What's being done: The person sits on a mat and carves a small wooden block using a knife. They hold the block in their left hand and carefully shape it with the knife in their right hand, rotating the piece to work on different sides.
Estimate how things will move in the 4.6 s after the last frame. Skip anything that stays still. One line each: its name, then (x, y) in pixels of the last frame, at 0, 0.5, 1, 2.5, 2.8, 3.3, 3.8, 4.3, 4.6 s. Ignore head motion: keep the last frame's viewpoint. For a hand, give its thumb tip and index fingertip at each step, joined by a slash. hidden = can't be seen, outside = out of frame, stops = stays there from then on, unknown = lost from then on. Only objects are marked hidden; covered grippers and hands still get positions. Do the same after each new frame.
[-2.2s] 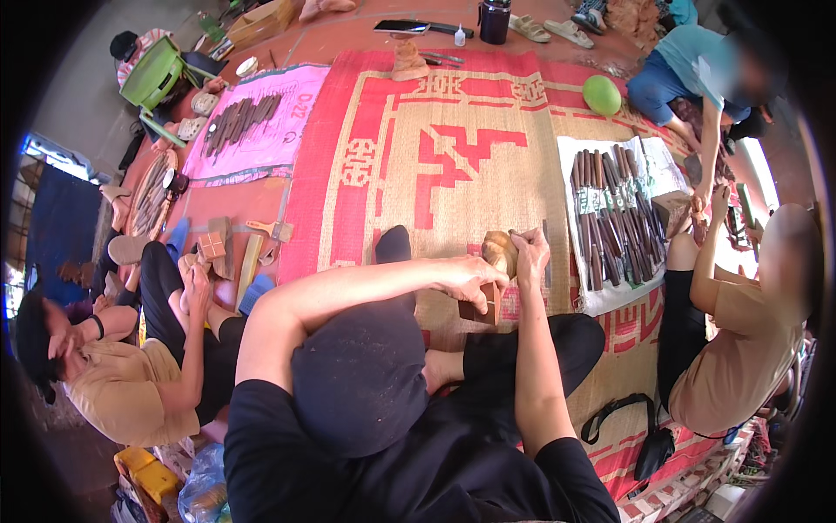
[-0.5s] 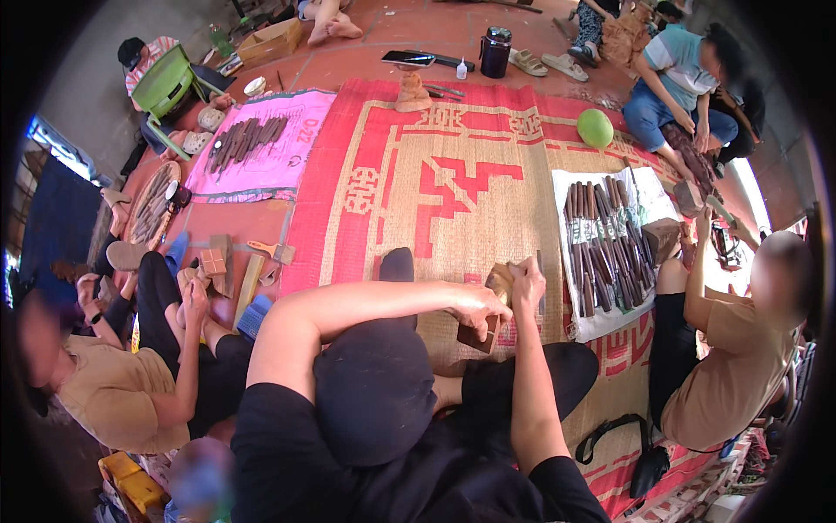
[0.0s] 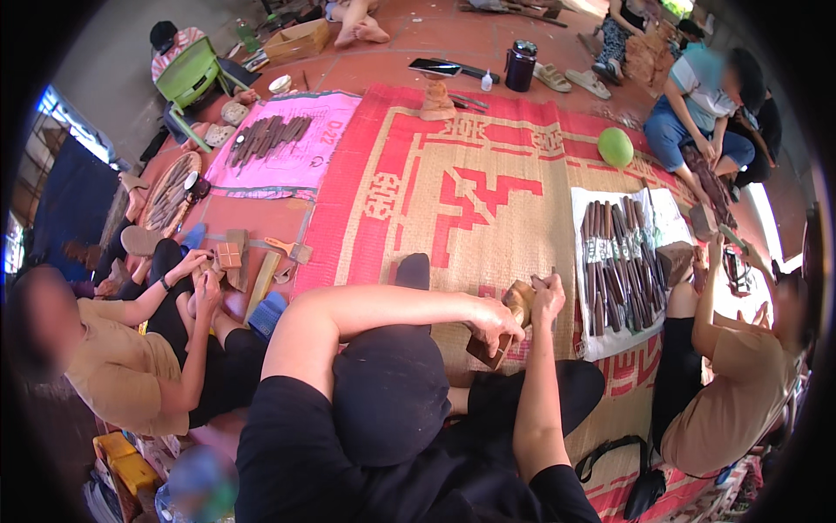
small thin carving knife: (537, 280) (541, 280) (542, 279) (522, 286) (536, 281) (528, 279) (531, 277) (529, 278) (520, 286)
right hand: (535, 280)/(541, 288) (541, 282)/(545, 286) (537, 281)/(541, 282) (526, 285)/(531, 286) (533, 280)/(541, 283) (521, 280)/(527, 279) (525, 281)/(532, 281) (525, 281)/(534, 281) (519, 286)/(528, 287)

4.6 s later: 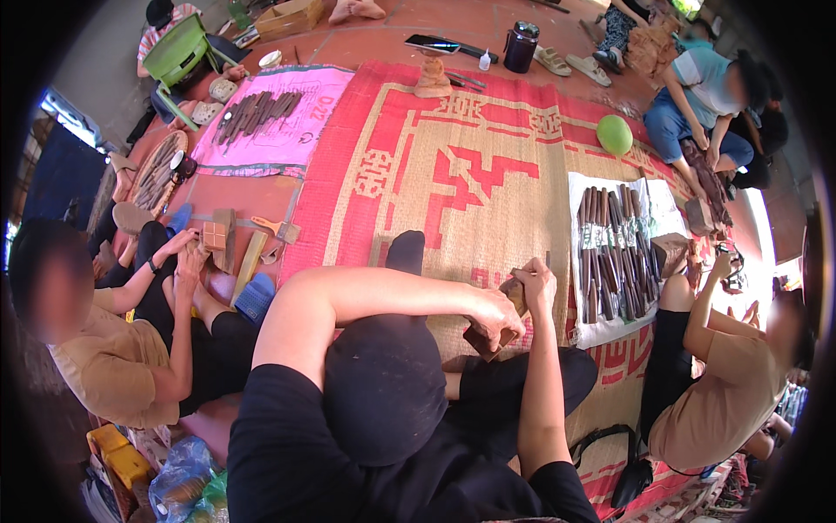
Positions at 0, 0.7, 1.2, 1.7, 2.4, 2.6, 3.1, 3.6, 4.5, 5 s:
small thin carving knife: (519, 271) (530, 264) (519, 267) (538, 260) (517, 270) (535, 266) (538, 268) (540, 276) (537, 275) (529, 276)
left hand: (488, 350)/(515, 339) (485, 348)/(513, 338) (485, 346)/(511, 336) (482, 340)/(505, 330) (487, 335)/(503, 323) (487, 337)/(506, 325) (485, 338)/(502, 325) (484, 334)/(500, 323) (486, 332)/(501, 321) (487, 325)/(501, 318)
right hand: (517, 271)/(526, 272) (529, 266)/(536, 268) (518, 273)/(525, 271) (531, 263)/(540, 268) (517, 272)/(523, 277) (531, 266)/(536, 274) (535, 267)/(538, 275) (536, 277)/(537, 282) (533, 275)/(535, 281) (528, 277)/(529, 282)

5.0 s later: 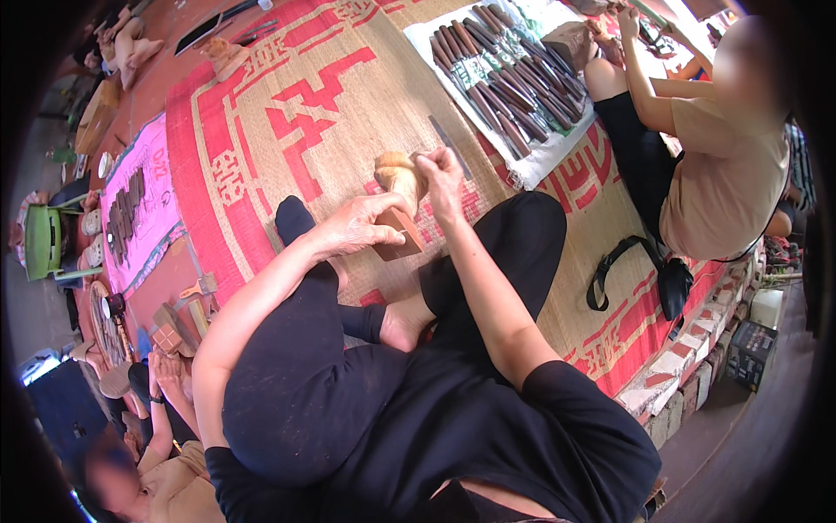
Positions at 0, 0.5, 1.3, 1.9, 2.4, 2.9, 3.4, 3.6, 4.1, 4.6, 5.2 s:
left hand: (400, 238)/(410, 220) (403, 232)/(409, 211) (402, 240)/(409, 219) (402, 238)/(410, 219) (404, 238)/(411, 218) (401, 236)/(408, 215) (402, 228)/(407, 207) (403, 222)/(406, 202) stops

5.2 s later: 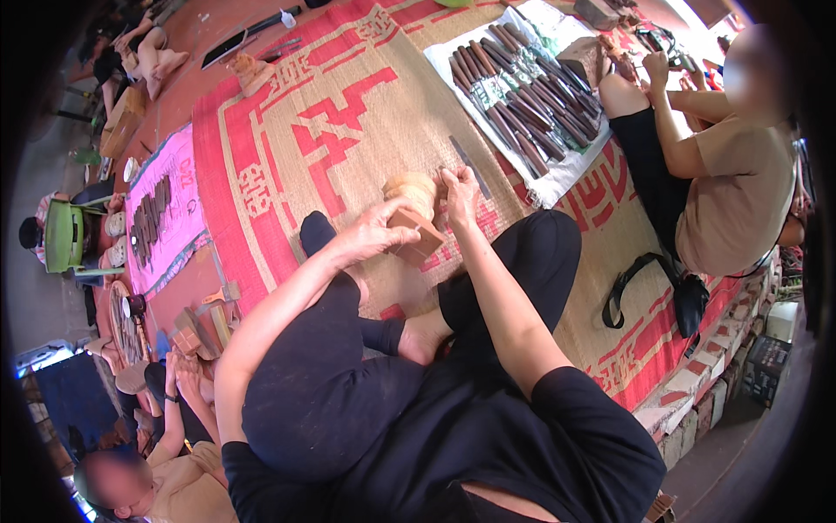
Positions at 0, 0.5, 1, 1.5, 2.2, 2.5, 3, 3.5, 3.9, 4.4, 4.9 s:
carved wooden figurine with square base: (411, 217) (404, 220) (396, 224) (405, 233) (403, 235) (404, 235) (405, 232) (406, 246) (402, 234) stops
small thin carving knife: (445, 170) (453, 173) (434, 181) (427, 184) (423, 196) (429, 191) (427, 193) (436, 191) (442, 188) (420, 183) (433, 180)
left hand: (419, 235)/(420, 217) (400, 247)/(403, 226) (397, 251)/(402, 228) (405, 261)/(411, 243) (406, 259)/(409, 241) (404, 259)/(407, 239) (404, 250)/(406, 231) (400, 283)/(419, 259) (397, 267)/(406, 247) stops
right hand: (440, 171)/(444, 179) (452, 172)/(452, 176) (433, 182)/(439, 186) (428, 186)/(437, 187) (423, 197)/(433, 199) (429, 194)/(438, 195) (429, 193)/(438, 198) (431, 193)/(439, 194) (439, 190)/(446, 194) (420, 187)/(430, 189) (427, 185)/(436, 187)

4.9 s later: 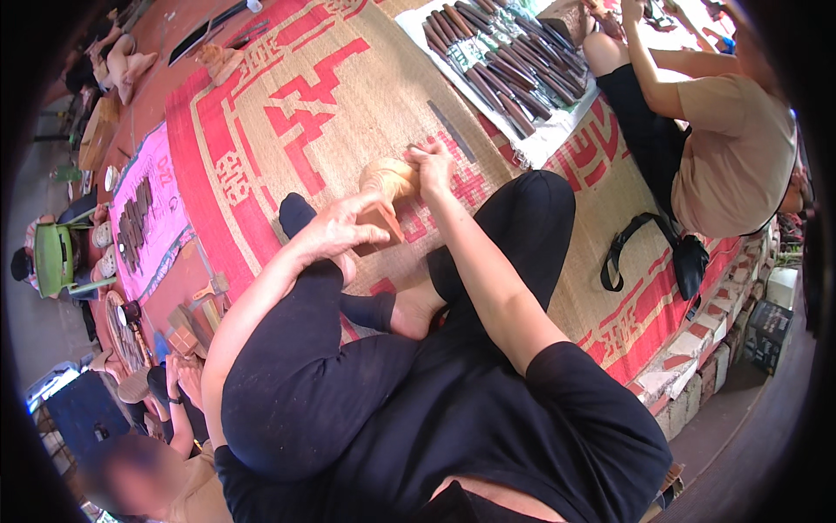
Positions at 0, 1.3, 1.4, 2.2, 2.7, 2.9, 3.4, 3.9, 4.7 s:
carved wooden figurine with square base: (383, 205) (377, 203) (365, 201) (370, 198) (367, 198) (364, 199) (367, 200) stops
small thin carving knife: (414, 148) (415, 149) (403, 154) (417, 147) (410, 147) (396, 156) (390, 157) stops
left hand: (385, 235)/(390, 213) (379, 230)/(383, 207) (373, 224)/(375, 203) (370, 212)/(370, 192) (368, 209)/(367, 189) (367, 208)/(367, 189) (373, 217)/(374, 195) (373, 220)/(374, 196) (376, 228)/(380, 206)
right hand: (408, 153)/(417, 155) (412, 151)/(420, 153) (403, 156)/(410, 157) (413, 150)/(420, 152) (409, 146)/(415, 150) (396, 154)/(406, 155) (391, 155)/(399, 158) stops

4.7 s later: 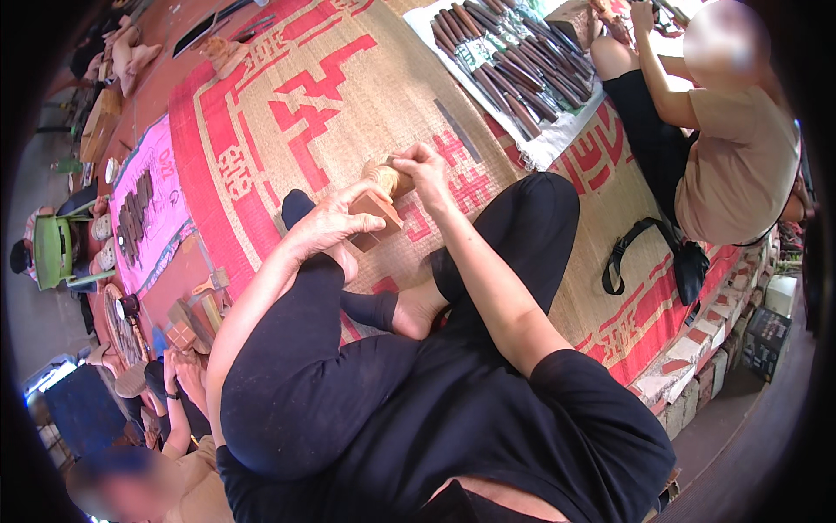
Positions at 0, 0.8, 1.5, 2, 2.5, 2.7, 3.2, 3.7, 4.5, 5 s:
small thin carving knife: (397, 160) (406, 150) (397, 161) (399, 150) (407, 150) (408, 150) (409, 151) (415, 151) (407, 148) (416, 147)

